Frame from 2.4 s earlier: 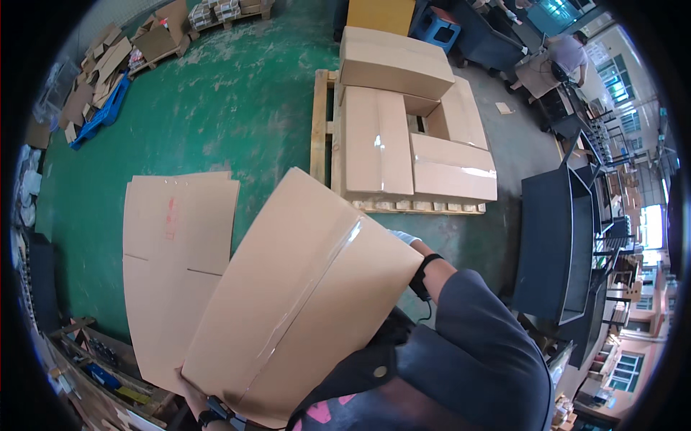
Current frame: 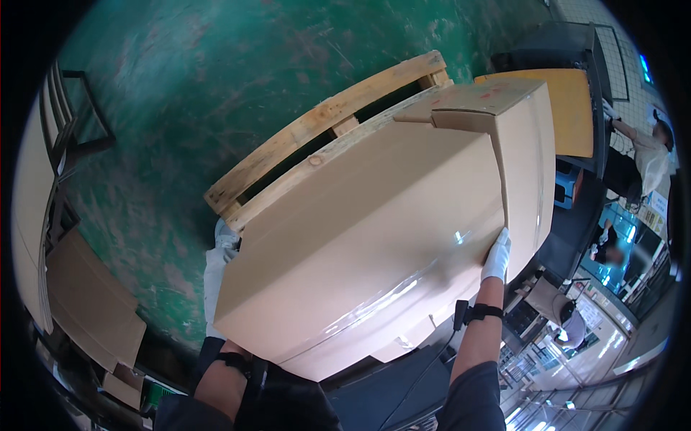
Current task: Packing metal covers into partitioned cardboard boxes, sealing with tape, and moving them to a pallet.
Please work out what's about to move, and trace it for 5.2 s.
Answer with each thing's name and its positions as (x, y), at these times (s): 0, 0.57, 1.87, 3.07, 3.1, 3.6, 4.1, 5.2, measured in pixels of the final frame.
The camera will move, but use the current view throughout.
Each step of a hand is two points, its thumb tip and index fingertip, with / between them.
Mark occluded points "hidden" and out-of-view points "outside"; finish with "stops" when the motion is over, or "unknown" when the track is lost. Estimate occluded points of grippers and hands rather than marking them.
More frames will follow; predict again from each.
left hand: (256, 309)/(275, 311) (290, 291)/(295, 293) (40, 317)/(42, 321) unknown
right hand: (502, 231)/(496, 234) (475, 259)/(486, 257) (75, 179)/(125, 176) unknown

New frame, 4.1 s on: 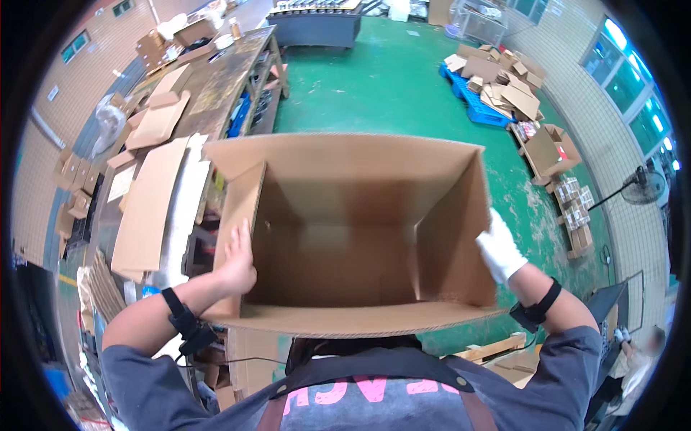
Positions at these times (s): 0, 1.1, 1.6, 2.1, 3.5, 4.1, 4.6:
large brown cardboard carton: (351, 232) (328, 257) (333, 250) (319, 239) (319, 231) (310, 234) (310, 234)
blue tape dispenser: (157, 307) (157, 307) (157, 307) (157, 307) (325, 214) (336, 227) (238, 221)
left hand: (239, 261)/(239, 215) (253, 339)/(254, 301) (263, 227)/(257, 207) (217, 223)/(217, 211) (236, 216)/(232, 198) (315, 216)/(322, 223) (205, 219)/(209, 222)
right hand: (482, 238)/(482, 209) (387, 212)/(381, 181) (422, 246)/(417, 225) (449, 217)/(455, 200) (358, 229)/(347, 193) (363, 234)/(352, 208) (275, 219)/(247, 205)

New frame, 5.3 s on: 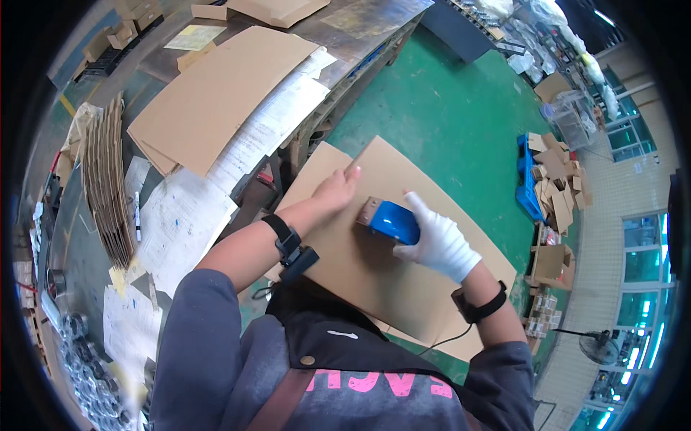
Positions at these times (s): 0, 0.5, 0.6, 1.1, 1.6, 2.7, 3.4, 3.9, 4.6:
large brown cardboard carton: (394, 237) (398, 256) (405, 258) (409, 258) (408, 264) (399, 254) (398, 258) (396, 247) (402, 233)
blue tape dispenser: (391, 221) (490, 303) (518, 322) (517, 326) (503, 325) (471, 313) (502, 326) (495, 333) (485, 343)
left hand: (357, 170)/(345, 177) (353, 166)/(335, 177) (355, 163)/(342, 177) (361, 166)/(339, 169) (469, 267)/(476, 241) (473, 348)/(467, 327) (487, 291)/(504, 269) (335, 154)/(333, 173) (317, 222)/(317, 213)
right hand: (409, 239)/(406, 204) (500, 296)/(491, 298) (519, 318)/(518, 320) (515, 325)/(517, 331) (508, 327)/(507, 332) (477, 328)/(479, 331) (504, 325)/(495, 331) (489, 311)/(485, 312) (480, 339)/(476, 342)

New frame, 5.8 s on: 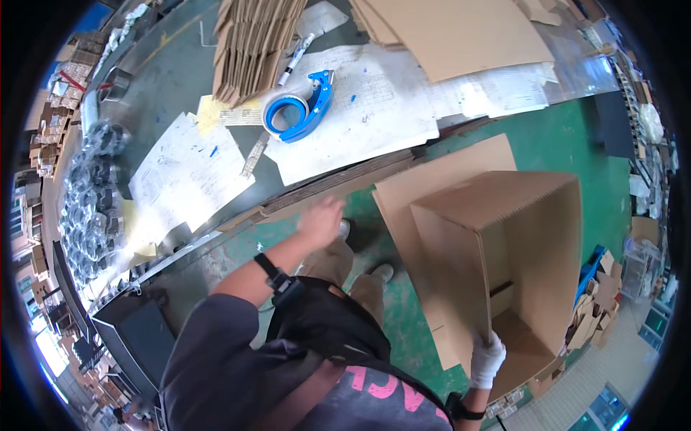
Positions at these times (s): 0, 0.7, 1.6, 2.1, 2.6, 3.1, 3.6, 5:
large brown cardboard carton: (497, 269) (499, 254) (481, 270) stops
creased cardboard liner sheet: hidden hidden (246, 319) outside hidden (540, 289) (548, 299) (459, 260)
left hand: (338, 214)/(341, 192) (327, 217)/(323, 203) (162, 385)/(159, 382) unknown
right hand: (475, 338)/(482, 330) (473, 348)/(478, 345) (428, 353)/(453, 339) outside unknown

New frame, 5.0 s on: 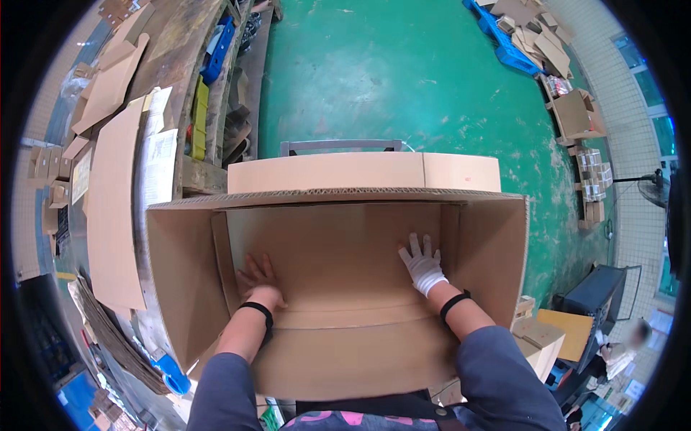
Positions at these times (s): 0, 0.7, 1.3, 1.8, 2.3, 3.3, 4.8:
large brown cardboard carton: (340, 286) (340, 286) (340, 286) (272, 282) (335, 291) stops
creased cardboard liner sheet: (340, 269) (328, 282) stops
cardboard partition grid: hidden hidden (106, 331) (103, 328) hidden (290, 266) (339, 269)
left hand: (286, 309)/(265, 259) (178, 342)/(146, 317) (132, 333)/(132, 333) (115, 336)/(112, 335) (137, 421)/(109, 406) (159, 336)/(173, 275) (277, 308)/(279, 307)
right hand: (413, 267)/(400, 246) (537, 317)/(541, 291) (515, 299)/(533, 282) (277, 413)/(259, 377) (78, 395)/(47, 316) (497, 322)/(488, 243) (429, 235)/(433, 231)

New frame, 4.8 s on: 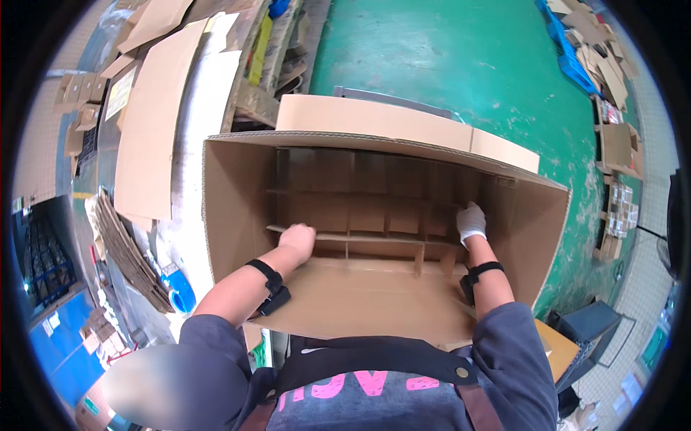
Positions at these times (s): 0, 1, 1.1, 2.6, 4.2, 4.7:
large brown cardboard carton: (378, 232) (378, 232) (378, 232) (378, 232) (396, 235) (397, 235)
cardboard partition grid: (373, 215) (387, 207) (385, 207) (398, 212) (387, 215) (389, 215)
left hand: (304, 239)/(306, 239) (341, 242)/(340, 243) (343, 242)/(342, 244) (332, 243)/(341, 216) (296, 327)/(282, 299) (307, 326)/(283, 294)
right hand: (462, 208)/(466, 206) (317, 190)/(321, 190) (319, 190)/(323, 190) (374, 246)/(384, 244) (423, 263)/(420, 246) (425, 267)/(425, 246)

